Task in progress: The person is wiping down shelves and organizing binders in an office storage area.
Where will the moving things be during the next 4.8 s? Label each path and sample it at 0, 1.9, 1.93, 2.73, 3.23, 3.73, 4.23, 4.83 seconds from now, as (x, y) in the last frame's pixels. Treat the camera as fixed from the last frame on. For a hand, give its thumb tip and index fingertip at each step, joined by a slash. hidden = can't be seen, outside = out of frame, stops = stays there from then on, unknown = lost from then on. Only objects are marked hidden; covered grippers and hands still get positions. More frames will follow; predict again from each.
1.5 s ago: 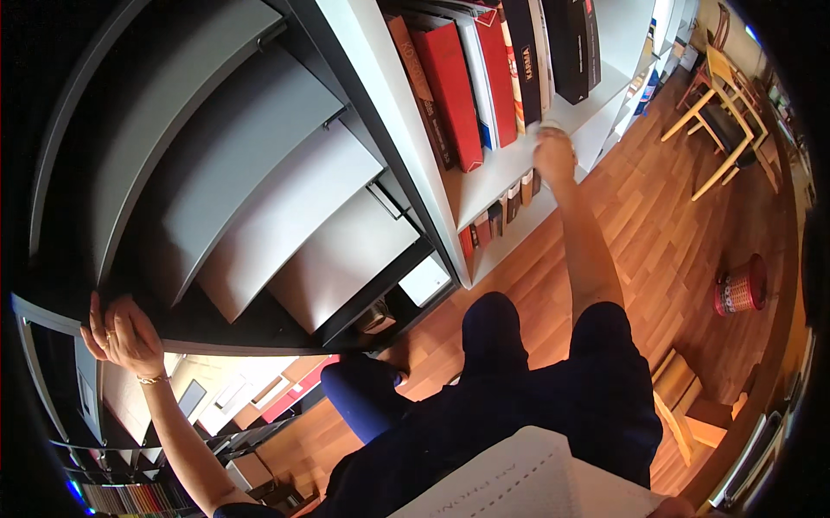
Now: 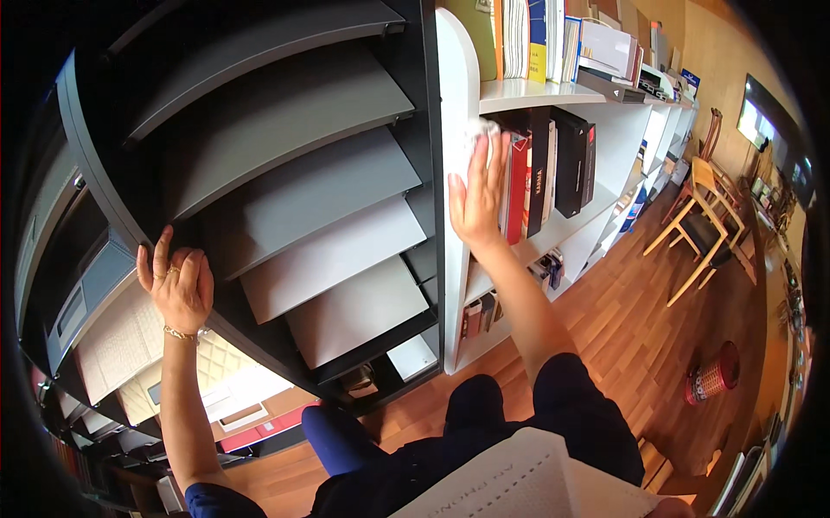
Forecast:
white cleaning cloth: (482, 129) (259, 149) (250, 158) (316, 103) (294, 91) (275, 82) (260, 75) (360, 64)
left hand: (196, 257)/(198, 252) (253, 258)/(205, 215) (253, 252)/(205, 207) (328, 130)/(308, 95) (248, 72)/(238, 54) (343, 43)/(332, 30) (280, 84)/(276, 67) (385, 84)/(375, 67)
right hand: (456, 177)/(485, 136) (277, 96)/(247, 85) (268, 117)/(239, 108) (432, 66)/(448, 17) (444, 72)/(455, 22) stops

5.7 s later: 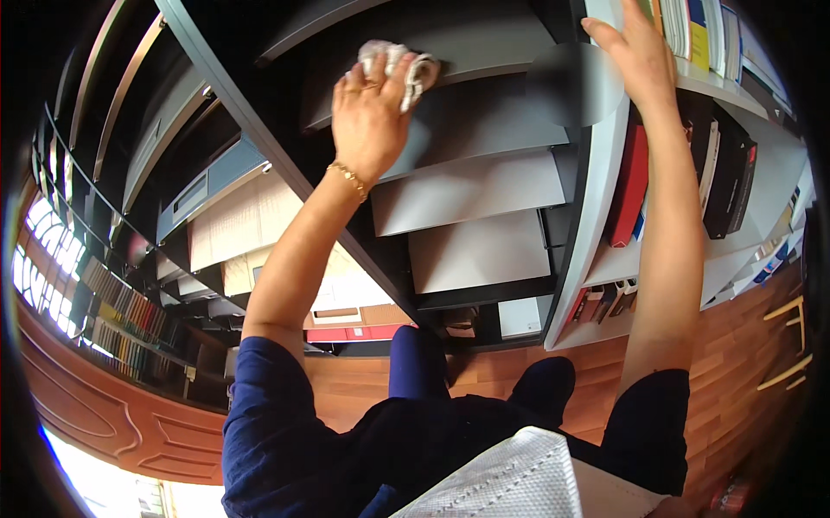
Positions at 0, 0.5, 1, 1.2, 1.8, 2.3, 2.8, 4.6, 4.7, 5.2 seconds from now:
white cleaning cloth: (402, 67) (521, 67) outside outside outside outside outside outside outside hidden
left hand: (404, 97)/(409, 56) (492, 83)/(527, 59) (348, 18)/outside outside outside outside outside outside outside outside
right hand: (600, 27)/outside (591, 24)/outside (591, 22)/outside (586, 20)/outside (588, 21)/outside (584, 23)/outside (597, 28)/outside (590, 30)/outside (589, 30)/outside (584, 26)/outside

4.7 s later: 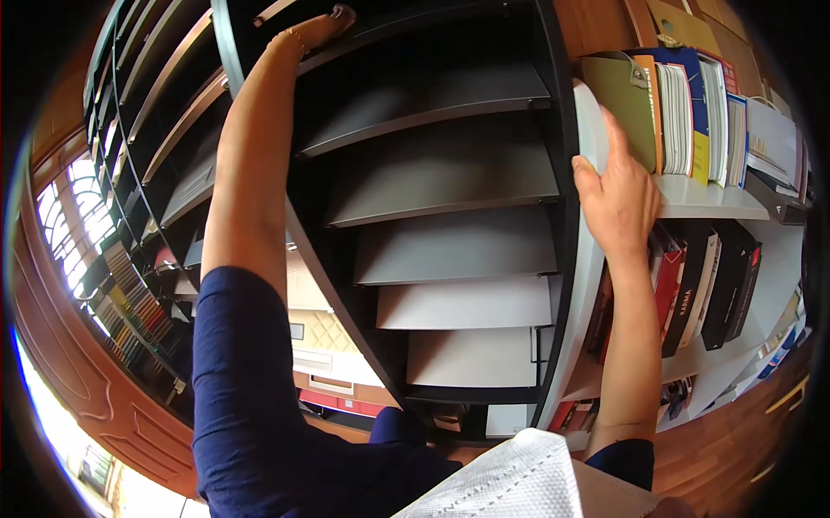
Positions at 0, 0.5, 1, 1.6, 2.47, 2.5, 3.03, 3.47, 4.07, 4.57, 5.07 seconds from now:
white cleaning cloth: (344, 14) hidden hidden (349, 229) (410, 406) (405, 404) (369, 361) (381, 358) hidden hidden (421, 456)
left hand: (321, 33)/(340, 15) outside (279, 30)/(284, 33) (339, 233)/(342, 217) (408, 411)/(413, 404) (402, 408)/(406, 400) (365, 372)/(366, 357) (378, 367)/(378, 353) (377, 338)/(370, 326) (368, 356)/(369, 346) (421, 448)/(431, 442)
right hand: (590, 165)/(611, 115) (586, 162)/(606, 109) (605, 158)/(626, 116) (628, 142)/(649, 111) (484, 158)/(488, 136) (481, 158)/(484, 135) (484, 156)/(479, 131) (475, 159)/(473, 135) (477, 150)/(480, 132) (441, 174)/(450, 155) (460, 357)/(461, 332)

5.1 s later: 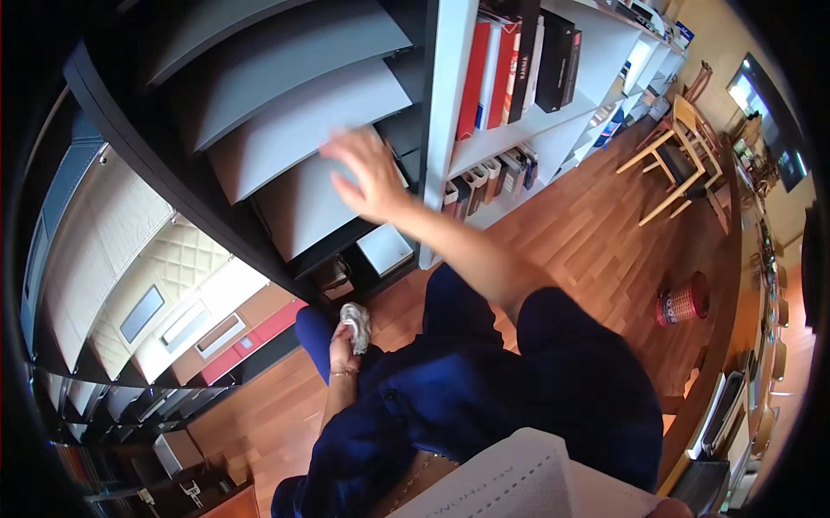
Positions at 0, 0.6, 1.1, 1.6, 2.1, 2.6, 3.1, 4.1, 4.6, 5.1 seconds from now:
white cleaning cloth: (354, 326) (373, 302) (353, 312) (402, 274) (443, 253) (492, 214) (559, 106) (566, 98) (572, 106) (537, 120)
left hand: (347, 320)/(350, 308) (369, 302)/(377, 287) (350, 280)/(361, 283) (369, 236)/(383, 232) (436, 253)/(445, 245) (489, 221)/(485, 194) (436, 43)/(439, 1) (410, 12)/outside (423, 29)/outside (424, 81)/(412, 53)
right hand: (337, 178)/(327, 149) (427, 354)/(429, 351) (407, 289)/(409, 290) (449, 234)/(451, 236) (478, 258)/(478, 262) (491, 205)/(476, 203) (567, 103)/(559, 96) (560, 108)/(560, 96) (562, 114)/(565, 107) (531, 136)/(530, 125)

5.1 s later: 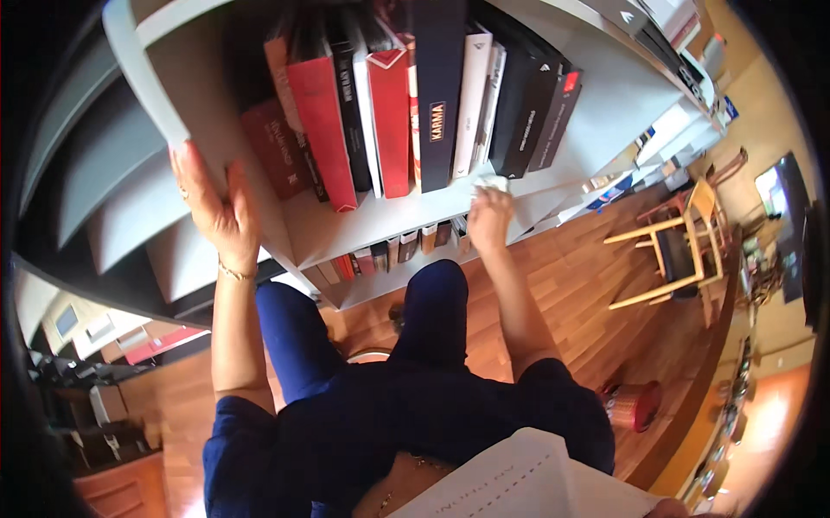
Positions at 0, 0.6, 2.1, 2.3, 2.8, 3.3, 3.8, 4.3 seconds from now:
white cleaning cloth: (492, 185) (429, 210) (392, 209) (380, 253) (392, 277) (402, 295) (410, 310) (562, 149)
left hand: (233, 166)/(188, 144) (243, 167)/(209, 132) (250, 173)/(212, 152) (245, 180)/(209, 159) (238, 187)/(198, 167) (227, 236)/(206, 217) (238, 185)/(243, 160) (220, 190)/(222, 170)
right hand: (475, 205)/(480, 190) (421, 224)/(423, 211) (401, 228)/(392, 208) (391, 250)/(377, 235) (371, 288)/(365, 294) (383, 231)/(379, 237) (400, 303)/(395, 306) (568, 137)/(571, 129)

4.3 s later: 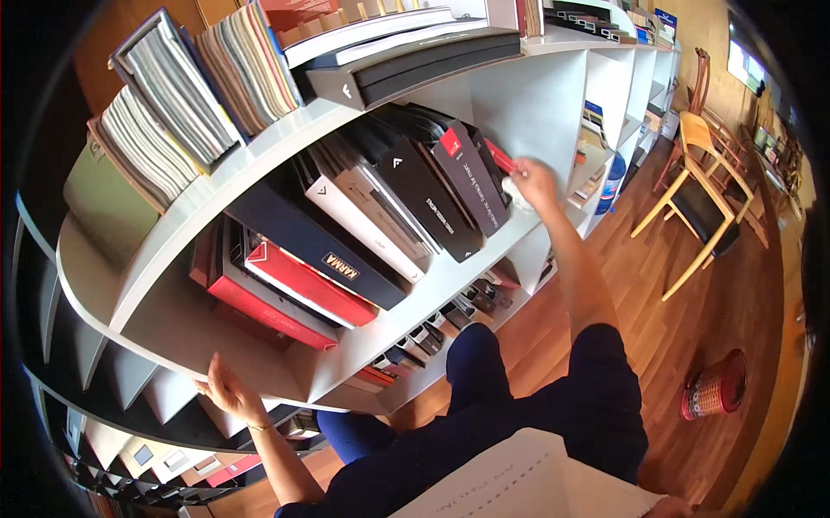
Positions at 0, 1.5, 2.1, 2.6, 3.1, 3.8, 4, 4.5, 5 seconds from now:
white cleaning cloth: (514, 192) (510, 131) (503, 116) (523, 190) (533, 190) (513, 189) (510, 189) (476, 135) (495, 166)
red and white booklet: (499, 155) (521, 145) (532, 147) (534, 145) (521, 142) (497, 131) (493, 131) (496, 117) (496, 117)
left hand: (221, 368)/(216, 355) (224, 380)/(219, 371) (219, 384)/(216, 375) (218, 382)/(214, 374) (215, 379)/(210, 369) (214, 379)/(209, 370) (214, 380)/(208, 372) (216, 377)/(211, 368) (242, 358)/(211, 357)
right hand: (511, 176)/(512, 166) (520, 150)/(511, 131) (513, 137)/(502, 120) (531, 200)/(524, 191) (533, 169)/(552, 168) (507, 155)/(520, 172) (505, 156)/(516, 170) (485, 119)/(464, 118) (507, 153)/(486, 151)

